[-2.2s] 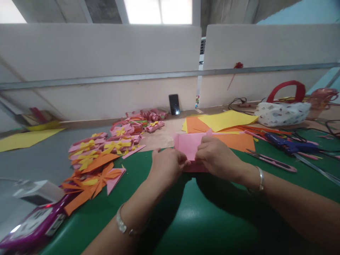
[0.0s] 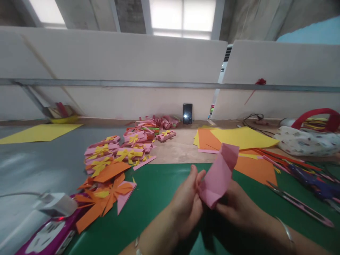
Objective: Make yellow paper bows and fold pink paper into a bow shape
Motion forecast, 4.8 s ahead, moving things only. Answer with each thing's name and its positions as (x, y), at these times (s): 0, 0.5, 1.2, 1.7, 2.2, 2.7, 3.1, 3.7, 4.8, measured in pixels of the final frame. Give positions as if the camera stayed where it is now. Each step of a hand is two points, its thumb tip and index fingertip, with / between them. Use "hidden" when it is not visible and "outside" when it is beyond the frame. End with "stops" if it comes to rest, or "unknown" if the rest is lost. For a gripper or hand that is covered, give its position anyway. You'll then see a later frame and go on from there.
pink folded paper sheet: (218, 176) (213, 160) (218, 160) (208, 161) (213, 163) (217, 159) (228, 157) (225, 160) (225, 161)
left hand: (198, 166)/(215, 168) (207, 171)/(216, 167) (212, 179)/(217, 179) (205, 178)/(202, 180) (203, 179)/(204, 176) (205, 182)/(210, 184) (205, 179)/(203, 174) (212, 183)/(213, 181) (214, 186)/(215, 181)
right hand: (209, 199)/(208, 206) (214, 187)/(218, 195) (212, 184)/(216, 188) (212, 185)/(213, 181) (211, 184)/(210, 185) (214, 183)/(215, 183) (218, 182)/(219, 183) (218, 181)/(216, 176) (216, 180)/(214, 163)

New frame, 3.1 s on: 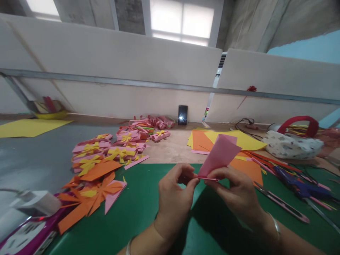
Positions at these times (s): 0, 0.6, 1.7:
left hand: (196, 178)/(195, 174) (203, 182)/(204, 181) (205, 185)/(206, 181)
right hand: (208, 181)/(209, 182) (208, 180)/(206, 176) (207, 179)/(205, 163)

